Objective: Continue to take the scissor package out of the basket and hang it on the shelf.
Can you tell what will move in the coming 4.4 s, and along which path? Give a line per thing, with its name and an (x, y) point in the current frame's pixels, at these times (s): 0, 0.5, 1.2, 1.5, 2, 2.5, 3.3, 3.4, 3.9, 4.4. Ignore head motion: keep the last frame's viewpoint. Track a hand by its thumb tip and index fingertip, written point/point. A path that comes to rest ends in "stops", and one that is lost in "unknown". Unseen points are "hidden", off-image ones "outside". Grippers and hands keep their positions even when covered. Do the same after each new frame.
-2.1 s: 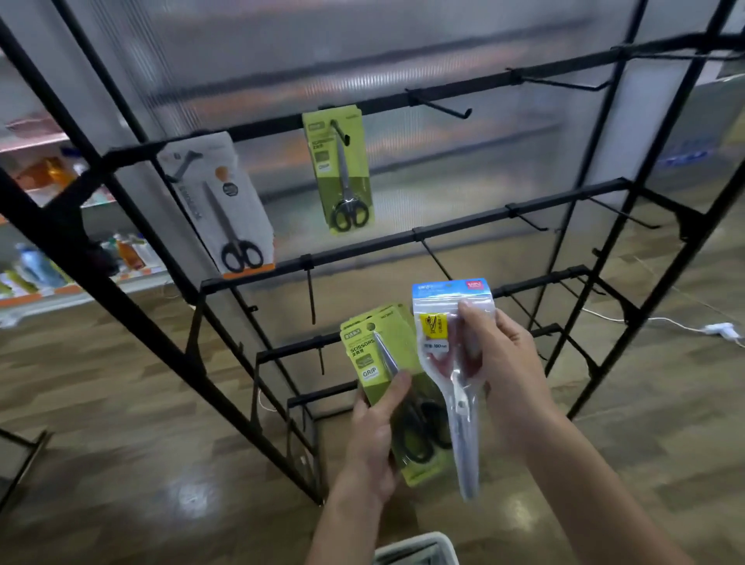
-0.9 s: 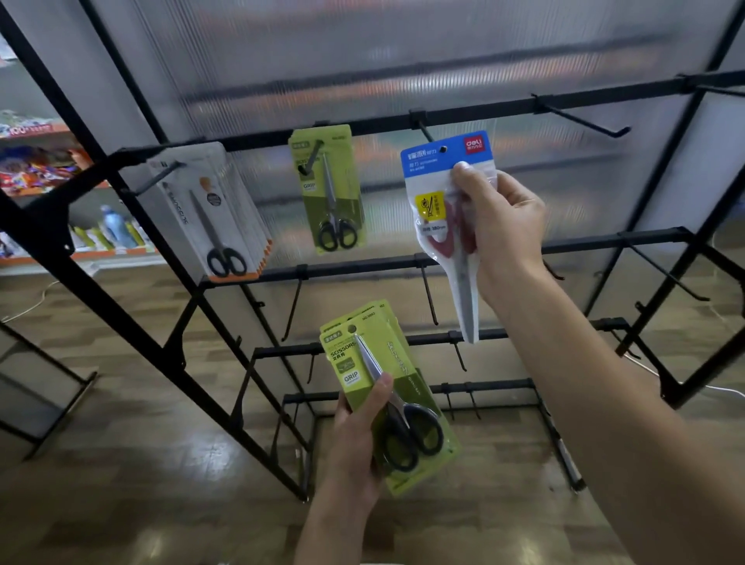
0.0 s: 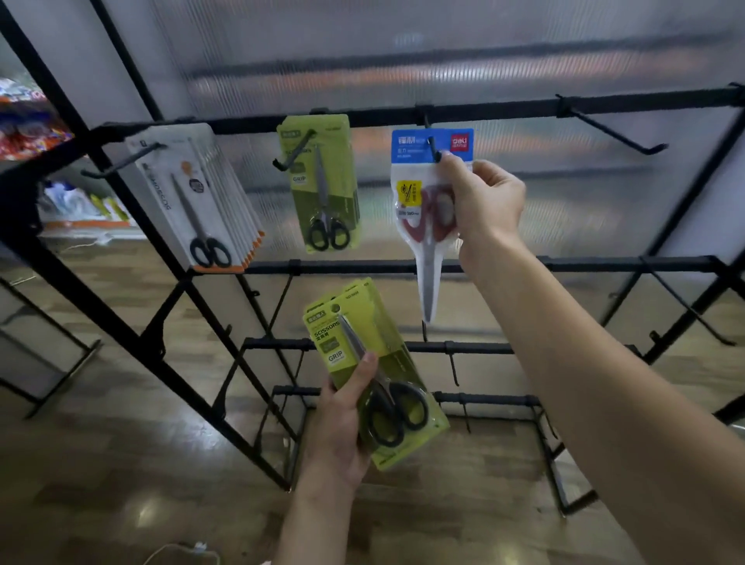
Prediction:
red-handled scissors in blue-topped pack: (430, 210) (424, 191) (424, 169) stops
green scissors pack: (375, 370) (395, 350) (402, 347) (394, 341) (392, 353) (298, 334) (244, 249) (253, 237) (283, 197) (284, 181)
green scissors pack: hidden hidden hidden hidden (331, 358) (277, 345) (282, 341) stops
left hand: (376, 358)/(373, 342) (386, 336)/(376, 319) (393, 332)/(383, 320) (380, 326)/(394, 321) (352, 342)/(361, 330) (304, 330)/(305, 319) (299, 321)/(292, 317) (302, 318)/(293, 317) (294, 324)/(287, 311) (290, 330)/(287, 319)
right hand: (439, 159)/(442, 180) (434, 144)/(434, 160) (401, 332)/(419, 306) (393, 360)/(417, 322) (406, 353)/(423, 334) (371, 325)/(363, 313) (332, 248)/(328, 251) (332, 234)/(330, 242) (329, 202)/(333, 217) (331, 229)/(358, 237)

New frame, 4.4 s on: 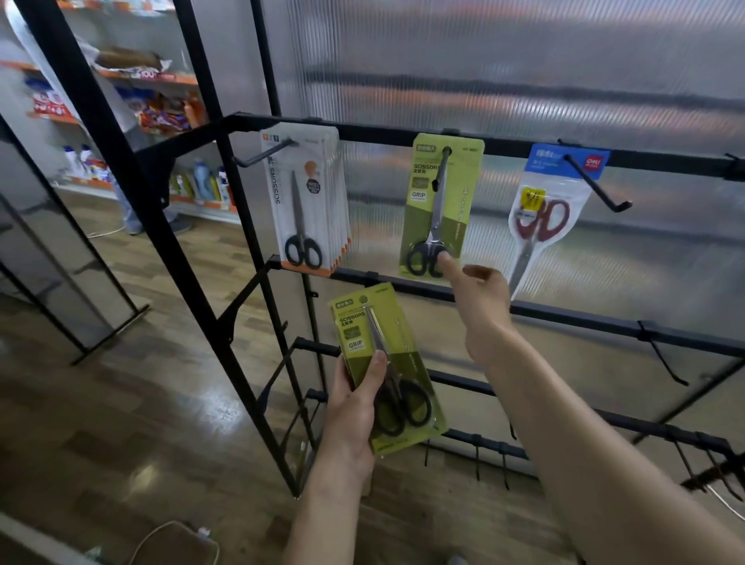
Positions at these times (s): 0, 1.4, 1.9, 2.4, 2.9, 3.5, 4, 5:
green scissors pack: (387, 367) (446, 327) (430, 270) (438, 228) (447, 209) (454, 206) (454, 206) hidden
green scissors pack: hidden (422, 415) (412, 383) (403, 347) (390, 353) (413, 368) (466, 345) (435, 219)
green scissors pack: hidden (371, 321) (361, 311) (355, 303) (344, 313) (363, 330) (398, 374) (370, 342)
left hand: (383, 352)/(375, 337) (401, 355)/(400, 336) (387, 347)/(379, 320) (386, 333)/(383, 317) (370, 340)/(364, 322) (393, 349)/(385, 330) (394, 356)/(392, 336) (363, 330)/(353, 312)
right hand: (441, 254)/(461, 266) (467, 311)/(466, 311) (455, 262)/(455, 263) (455, 218)/(460, 224) (464, 197)/(469, 206) (424, 341)/(426, 341) (484, 326)/(476, 326) (446, 204)/(445, 219)

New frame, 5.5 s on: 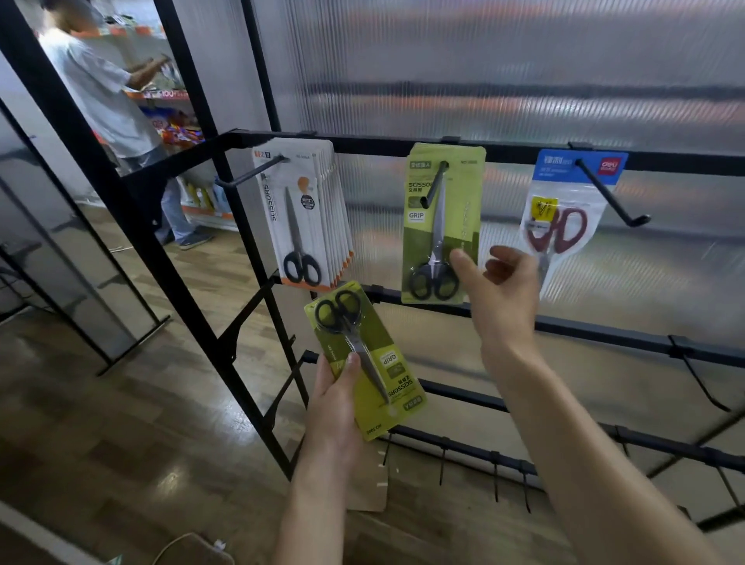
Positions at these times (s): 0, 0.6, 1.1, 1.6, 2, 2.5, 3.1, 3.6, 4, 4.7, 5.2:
green scissors pack: (365, 359) (395, 354) (446, 307) (404, 280) (420, 252) (437, 227) (426, 224) (426, 224) (426, 224) hidden hidden
left hand: (355, 355)/(357, 334) (394, 376)/(401, 358) (442, 403)/(434, 390) (416, 396)/(414, 388) (412, 382)/(408, 372) (401, 375)/(398, 368) (424, 453)/(408, 422) outside/(369, 554) outside outside outside
right hand: (458, 250)/(489, 249) (427, 391)/(438, 379) (477, 268)/(487, 243) (429, 220)/(435, 210) (440, 196)/(458, 196) (450, 164)/(478, 172) (454, 394)/(474, 364) outside/(469, 535) outside outside outside

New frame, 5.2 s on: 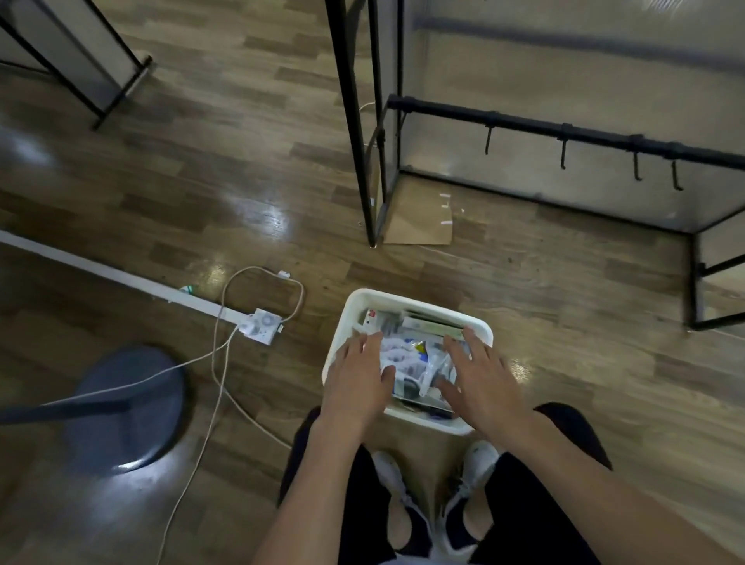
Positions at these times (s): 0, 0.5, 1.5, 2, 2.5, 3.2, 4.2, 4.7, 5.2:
green scissors pack: hidden hidden (416, 363) (381, 364) (381, 364) (372, 363) (370, 347) (368, 333) (370, 332)
scissors in blue-and-white packaging: hidden hidden hidden hidden (403, 352) (407, 358) (398, 367) (384, 369) (388, 371)
left hand: (389, 365)/(376, 329) (403, 374)/(393, 355) (393, 359)/(391, 358) (379, 366)/(383, 359) (379, 365)/(382, 358) (371, 366)/(371, 356) (370, 353)/(392, 350) (385, 356)/(382, 348) (391, 358)/(387, 349)
right hand: (436, 377)/(447, 334) (425, 410)/(427, 378) (424, 372)/(419, 372) (423, 372)/(425, 357) (401, 390)/(408, 363) (420, 378)/(416, 357) (401, 357)/(407, 352) (416, 344)/(420, 330) (420, 360)/(429, 349)

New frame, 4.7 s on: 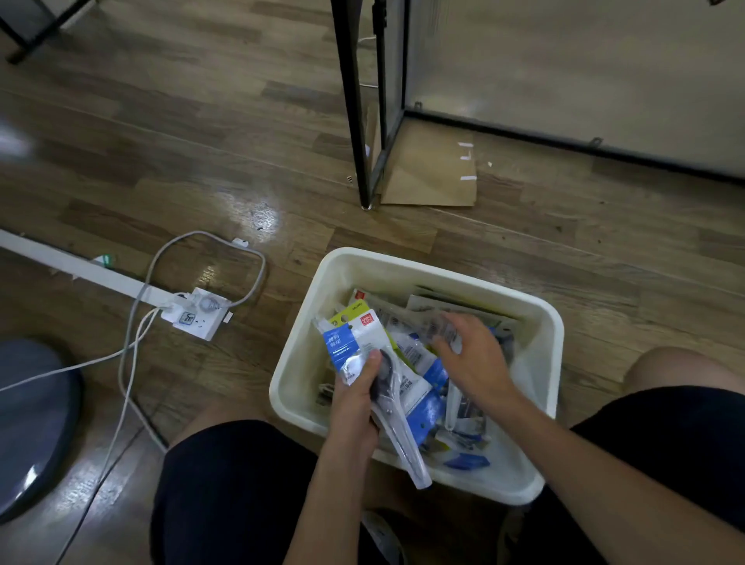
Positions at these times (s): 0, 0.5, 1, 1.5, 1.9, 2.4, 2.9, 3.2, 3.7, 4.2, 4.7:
scissors in blue-and-white packaging: (378, 379) (384, 381) (383, 382) (385, 380) (385, 380) (393, 383) (381, 377) (386, 376) (359, 342) (368, 265) hidden
blue-topped scissors pack with barcode: hidden (415, 350) (415, 350) (415, 350) (425, 349) (430, 364) (433, 369) (446, 361) (425, 383) hidden hidden
green scissors pack: hidden hidden hidden hidden (427, 327) (427, 327) (430, 333) (443, 310) (392, 345) (447, 247) hidden
left hand: (380, 354)/(375, 344) (391, 358)/(384, 345) (393, 359)/(383, 348) (393, 359)/(382, 344) (393, 358)/(382, 345) (403, 365)/(392, 349) (385, 353)/(379, 345) (385, 351)/(384, 348) (411, 342)/(407, 350) (459, 273)/(449, 298) unknown
right hand: (433, 336)/(438, 315) (435, 365)/(450, 349) (417, 368)/(432, 355) (454, 377)/(457, 361) (458, 349)/(466, 345) (441, 371)/(471, 337) (447, 370)/(465, 361) (459, 349)/(469, 332) (419, 363)/(418, 341) (503, 297)/(490, 270) unknown

